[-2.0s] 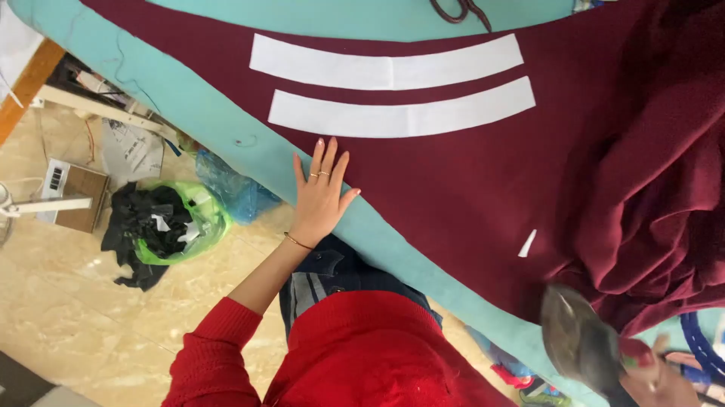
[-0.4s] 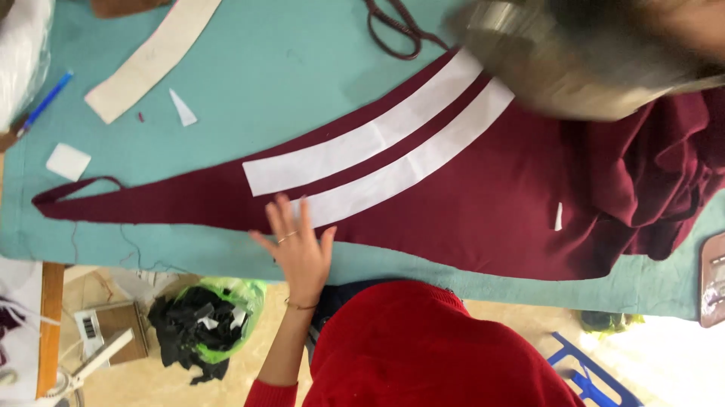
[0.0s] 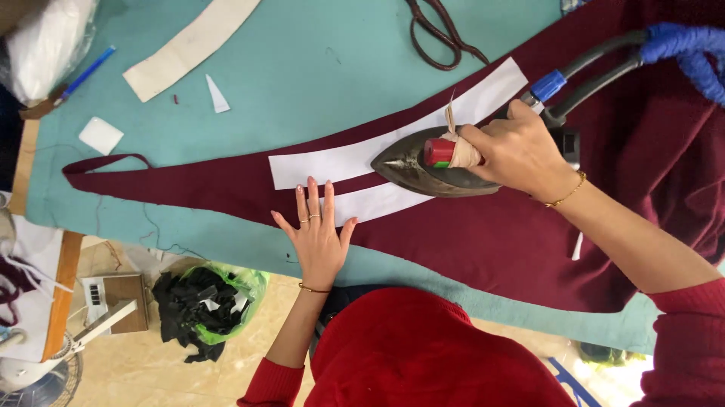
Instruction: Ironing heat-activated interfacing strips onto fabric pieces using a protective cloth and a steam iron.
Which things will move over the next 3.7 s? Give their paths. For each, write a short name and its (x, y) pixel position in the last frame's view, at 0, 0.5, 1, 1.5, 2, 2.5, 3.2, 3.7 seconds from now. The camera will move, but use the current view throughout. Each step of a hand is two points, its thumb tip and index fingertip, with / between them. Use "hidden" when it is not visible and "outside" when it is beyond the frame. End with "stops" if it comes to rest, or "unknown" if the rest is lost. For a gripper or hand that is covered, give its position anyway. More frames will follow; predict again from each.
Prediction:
steam iron with red handle: (464, 164) (439, 154) (441, 156) (441, 154) (472, 141) (585, 249) (708, 367) outside
left hand: (359, 215)/(329, 181) (352, 211)/(322, 180) (365, 198)/(336, 166) (365, 196)/(334, 165) (365, 197)/(332, 165) (402, 207)/(378, 168) (466, 215)/(471, 177) (465, 219)/(446, 185)
right hand: (466, 146)/(479, 145) (439, 146)/(450, 145) (426, 177)/(439, 145) (432, 167)/(441, 137) (472, 129)/(488, 104) unknown

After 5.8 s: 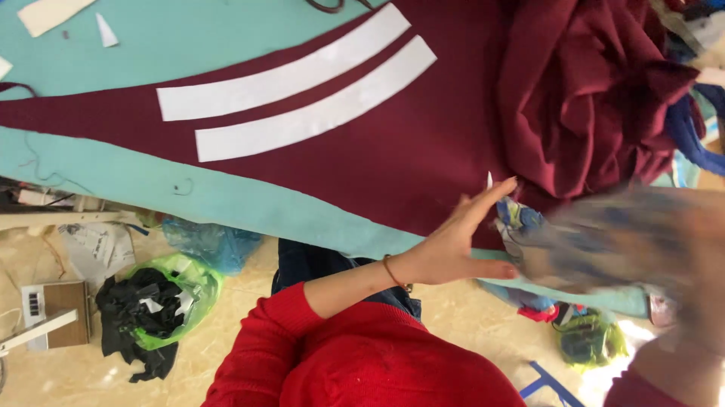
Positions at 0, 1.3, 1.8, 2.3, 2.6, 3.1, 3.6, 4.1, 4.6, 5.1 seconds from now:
steam iron with red handle: hidden hidden hidden (702, 286) (706, 271) (699, 278) (623, 156) (551, 171) (535, 153) (347, 163)
blue and white floral pressing cloth: hidden (301, 162) (302, 144) (289, 142) stops
left hand: (509, 274)/(508, 179) (115, 129)/(95, 130) (248, 131)/(222, 96) (299, 128)/(288, 92) (277, 133)/(268, 98) (293, 135)/(272, 96) (460, 211)/(457, 200) (506, 175)/(503, 159) (471, 179)/(460, 161) (209, 164)/(182, 145)

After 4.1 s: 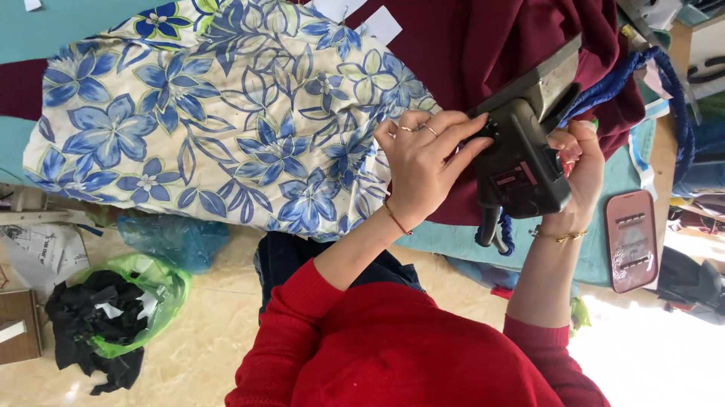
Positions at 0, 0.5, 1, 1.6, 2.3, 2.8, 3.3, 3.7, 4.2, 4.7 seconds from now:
steam iron with red handle: (530, 130) (512, 117) (321, 128) (176, 69) (138, 53) (139, 54) (131, 51) (169, 48) (180, 109) (181, 105)
blue and white floral pressing cloth: (227, 122) (227, 122) (227, 122) (227, 122) (227, 122) (227, 122) (227, 122) (227, 122) (250, 108) (266, 110)
left hand: (487, 135)/(483, 118) (450, 143)/(439, 125) (169, 140)/(135, 119) (131, 141)/(106, 118) (147, 136)/(117, 104) (143, 135)/(113, 104) (144, 139)/(118, 107) (146, 141)/(119, 107) (87, 104)/(58, 83) (139, 121)/(134, 120)
right hand: (573, 123)/(587, 145) (551, 124)/(568, 146) (326, 121)/(348, 115) (180, 72)/(190, 49) (135, 78)/(140, 35) (131, 69)/(142, 27) (115, 55)/(136, 15) (161, 63)/(178, 22) (186, 146)/(185, 108) (184, 145)/(188, 110)

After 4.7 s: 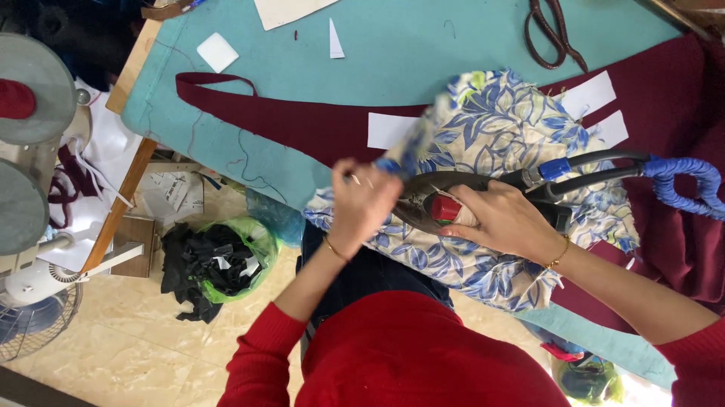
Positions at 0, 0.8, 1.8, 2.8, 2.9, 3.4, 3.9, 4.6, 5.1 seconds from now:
steam iron with red handle: (464, 205) (459, 207) (470, 212) (571, 90) (548, 116) (416, 181) (406, 169) (418, 179) (418, 171)
blue and white floral pressing cloth: (487, 192) (476, 197) (473, 200) (465, 212) (456, 211) (472, 184) stops
left hand: (390, 181)/(389, 182) (353, 141)/(355, 127) (367, 183)/(369, 165) (434, 120)/(426, 124) (426, 94)/(413, 109) (350, 82)/(350, 70) (381, 207)/(377, 188) (406, 255)/(391, 226) (420, 282)/(403, 251)
right hand: (446, 231)/(454, 199) (447, 236)/(448, 204) (458, 238)/(455, 211) (672, 46)/(646, 122) (628, 69)/(621, 97) (399, 160)/(424, 142) (382, 143)/(410, 128) (390, 141)/(413, 125) (397, 133)/(417, 109)

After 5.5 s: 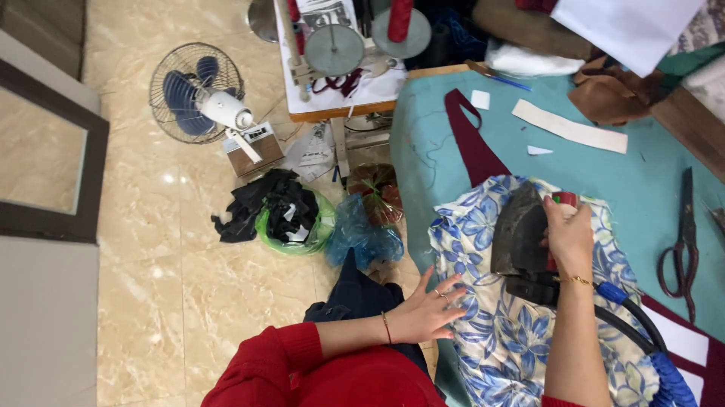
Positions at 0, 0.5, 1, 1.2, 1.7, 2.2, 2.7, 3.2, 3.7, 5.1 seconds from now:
steam iron with red handle: (530, 240) (528, 242) (529, 235) (544, 227) (535, 220) (541, 215) (557, 235) (600, 284) stops
blue and white floral pressing cloth: (532, 300) (532, 300) (532, 300) (532, 300) (532, 300) (532, 300) (532, 300) (532, 300) (559, 300) (573, 307)
left hand: (451, 339)/(463, 312) (455, 333)/(467, 311) (457, 277)/(478, 248) (469, 257)/(497, 227) (471, 236)/(498, 209) (469, 241)/(494, 215) (471, 240)/(496, 216) (483, 231)/(498, 211) (513, 214)/(507, 211) (503, 254)/(503, 247)
right hand: (550, 198)/(570, 204) (549, 198)/(573, 204) (547, 198)/(564, 207) (548, 194)/(569, 204) (536, 201)/(562, 211) (540, 198)/(565, 211) (572, 212)/(591, 225) (610, 261)/(629, 274) (605, 254)/(626, 270) (617, 258)/(628, 275)

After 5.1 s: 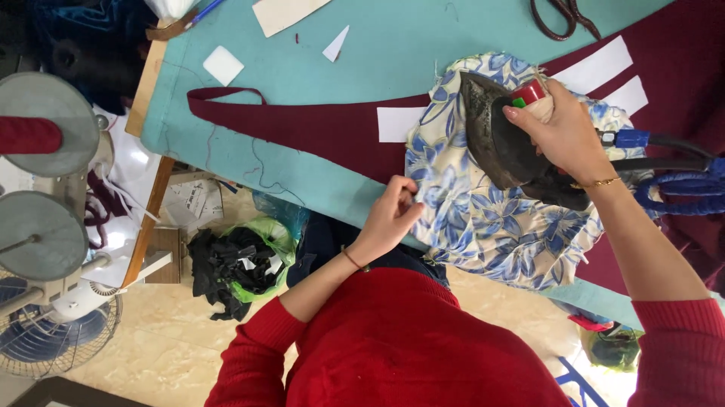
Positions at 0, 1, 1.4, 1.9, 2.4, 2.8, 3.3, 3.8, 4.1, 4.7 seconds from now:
steam iron with red handle: (515, 138) (511, 133) (511, 127) (510, 129) (511, 130) (513, 130) (522, 132) (520, 133) (515, 133) (548, 126)
blue and white floral pressing cloth: (510, 175) (525, 167) (525, 167) (525, 167) (525, 167) (526, 169) (534, 177) (538, 178) (523, 171) (552, 152)
left hand: (421, 204)/(415, 194) (447, 197)/(452, 171) (442, 189)/(456, 154) (436, 188)/(452, 153) (433, 187)/(449, 154) (404, 171)/(394, 140) (501, 193)/(497, 191) (478, 188)/(473, 191) (388, 147)/(386, 144) (524, 45)/(528, 30)
right hand: (506, 109)/(527, 104) (501, 115)/(531, 94) (501, 115)/(523, 99) (502, 119)/(525, 101) (502, 110)/(531, 93) (499, 107)/(529, 92) (514, 101)/(534, 89) (515, 101)/(531, 87) (518, 102)/(550, 84) (625, 182)/(627, 182)

